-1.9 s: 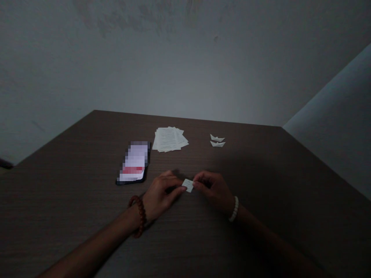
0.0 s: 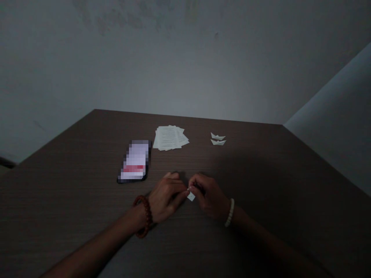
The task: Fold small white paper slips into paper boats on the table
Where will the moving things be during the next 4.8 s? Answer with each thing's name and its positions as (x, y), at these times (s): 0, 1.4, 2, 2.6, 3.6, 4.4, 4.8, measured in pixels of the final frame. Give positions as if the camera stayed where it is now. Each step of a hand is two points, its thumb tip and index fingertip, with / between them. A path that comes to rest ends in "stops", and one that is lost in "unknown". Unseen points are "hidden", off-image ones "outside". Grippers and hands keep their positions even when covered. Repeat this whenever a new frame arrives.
small folded white paper slip: (191, 195) (188, 190) (188, 186) stops
left hand: (189, 193)/(183, 203) (187, 188)/(185, 195) (186, 186)/(186, 188) (186, 184)/(186, 187) (186, 184)/(186, 187) (187, 187)/(190, 191) (187, 187)/(190, 190)
right hand: (191, 188)/(191, 192) (190, 187)/(191, 188) (193, 185)/(194, 186) (192, 185)/(191, 183) (191, 186)/(191, 185) stops

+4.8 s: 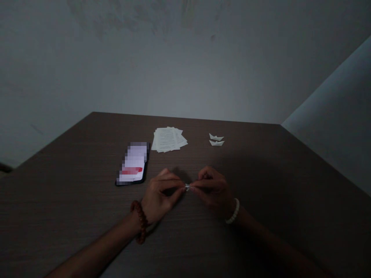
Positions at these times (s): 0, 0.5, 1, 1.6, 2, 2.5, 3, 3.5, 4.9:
left hand: (186, 188)/(189, 191) (184, 188)/(188, 189) (188, 190)/(186, 188) (185, 186)/(184, 184) (185, 187)/(184, 184) (185, 189)/(186, 185) (184, 190)/(186, 188) (186, 189)/(186, 189) (184, 192)/(185, 192)
right hand: (193, 187)/(190, 187) (194, 188)/(190, 189) (195, 186)/(191, 189) (199, 184)/(195, 181) (201, 183)/(194, 180) (194, 184)/(194, 185) (189, 188)/(191, 188) (191, 186)/(190, 186) (191, 190)/(192, 190)

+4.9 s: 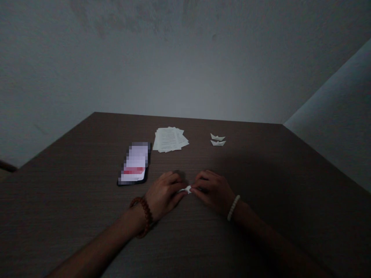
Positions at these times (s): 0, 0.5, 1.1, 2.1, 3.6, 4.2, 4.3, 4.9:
left hand: (186, 192)/(187, 192) (185, 190)/(186, 191) (189, 191)/(189, 198) (189, 189)/(190, 195) (183, 192)/(186, 198) (185, 199)/(186, 198) stops

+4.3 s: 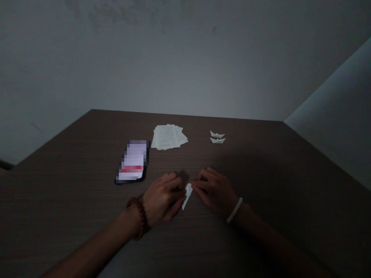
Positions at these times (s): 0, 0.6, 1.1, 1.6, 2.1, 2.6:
left hand: (184, 198)/(185, 199) (185, 199)/(186, 198) (183, 201)/(186, 191) (178, 194)/(187, 187) (175, 194)/(180, 188) (177, 187)/(183, 185)
right hand: (194, 186)/(192, 187) (195, 189)/(192, 190) (196, 185)/(201, 188) (199, 191)/(190, 189) (199, 192)/(190, 189) (192, 192)/(193, 191)

